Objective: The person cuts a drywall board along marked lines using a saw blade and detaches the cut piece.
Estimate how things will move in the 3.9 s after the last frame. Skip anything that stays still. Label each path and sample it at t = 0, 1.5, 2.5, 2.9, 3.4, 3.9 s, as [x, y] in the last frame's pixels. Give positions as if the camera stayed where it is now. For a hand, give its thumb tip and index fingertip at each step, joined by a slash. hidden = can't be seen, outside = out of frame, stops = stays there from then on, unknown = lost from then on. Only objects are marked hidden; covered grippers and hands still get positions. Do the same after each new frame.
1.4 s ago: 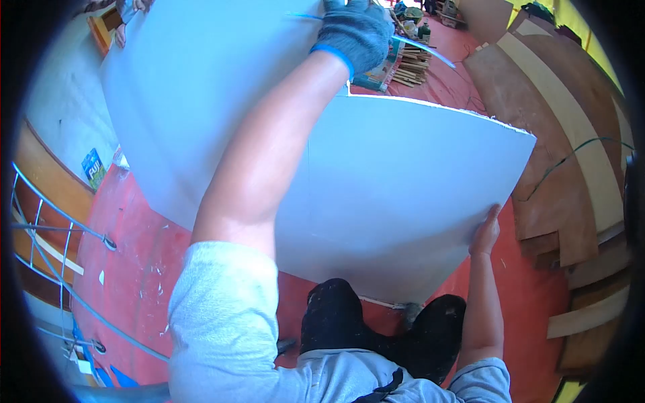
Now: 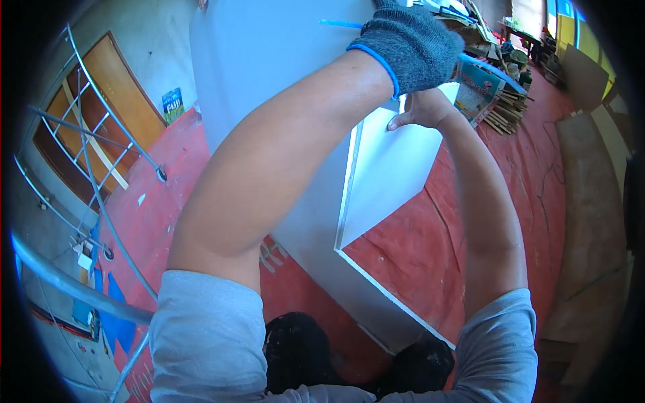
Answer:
small white drywall section: [390, 169] [417, 178] [414, 184] [410, 185] [407, 190] [399, 198]
thin blue saw blade: [342, 24] [344, 186] [343, 197] [344, 202] [335, 245] [336, 244]
left hand: [433, 58]/[435, 48] [338, 204]/[332, 203] [340, 209]/[334, 209] [337, 221]/[334, 219] [328, 256]/[326, 251] [329, 256]/[327, 252]
right hand: [389, 129]/[393, 83] [368, 122]/[389, 106] [372, 122]/[386, 101] [368, 124]/[383, 104] [390, 139]/[403, 108] [392, 162]/[400, 124]

